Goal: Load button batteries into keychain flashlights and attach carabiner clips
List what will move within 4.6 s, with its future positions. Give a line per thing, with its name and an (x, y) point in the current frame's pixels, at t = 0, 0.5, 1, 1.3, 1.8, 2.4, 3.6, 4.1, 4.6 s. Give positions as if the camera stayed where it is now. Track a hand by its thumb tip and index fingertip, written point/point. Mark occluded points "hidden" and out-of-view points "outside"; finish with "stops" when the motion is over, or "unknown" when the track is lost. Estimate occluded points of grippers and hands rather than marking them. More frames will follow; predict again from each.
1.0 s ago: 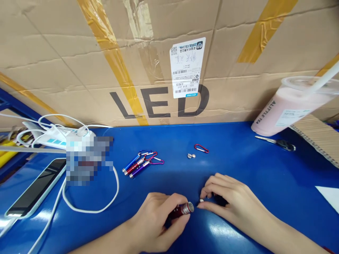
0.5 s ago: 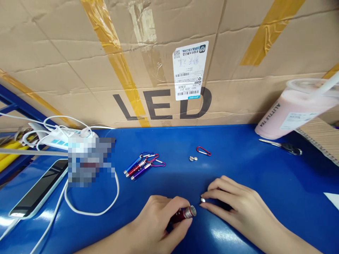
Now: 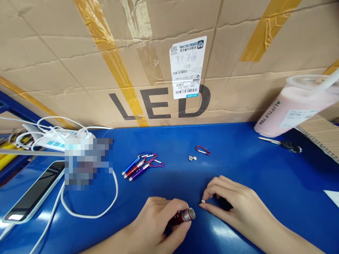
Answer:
red keychain flashlight: (182, 217) (186, 216) (184, 216) (184, 215) (183, 209) (182, 214) (178, 207) (180, 208) (185, 213)
silver button battery: (203, 201) (202, 202) (196, 213) hidden hidden hidden hidden hidden hidden
silver button battery: (194, 158) (194, 158) (194, 158) (194, 158) (194, 158) hidden (200, 196) (206, 198) hidden
left hand: (187, 217)/(192, 222) (193, 219)/(196, 216) (190, 219)/(192, 215) (190, 219)/(193, 217) (188, 212)/(191, 209) (186, 215)/(190, 214) (181, 210)/(184, 209) (183, 211)/(187, 209) (190, 216)/(193, 214)
right hand: (201, 200)/(206, 202) (207, 203)/(201, 202) (204, 216)/(198, 219) (200, 215)/(193, 217) (199, 188)/(195, 163) (201, 190)/(190, 182) (203, 197)/(197, 195) (205, 198)/(204, 199) (203, 213)/(194, 214)

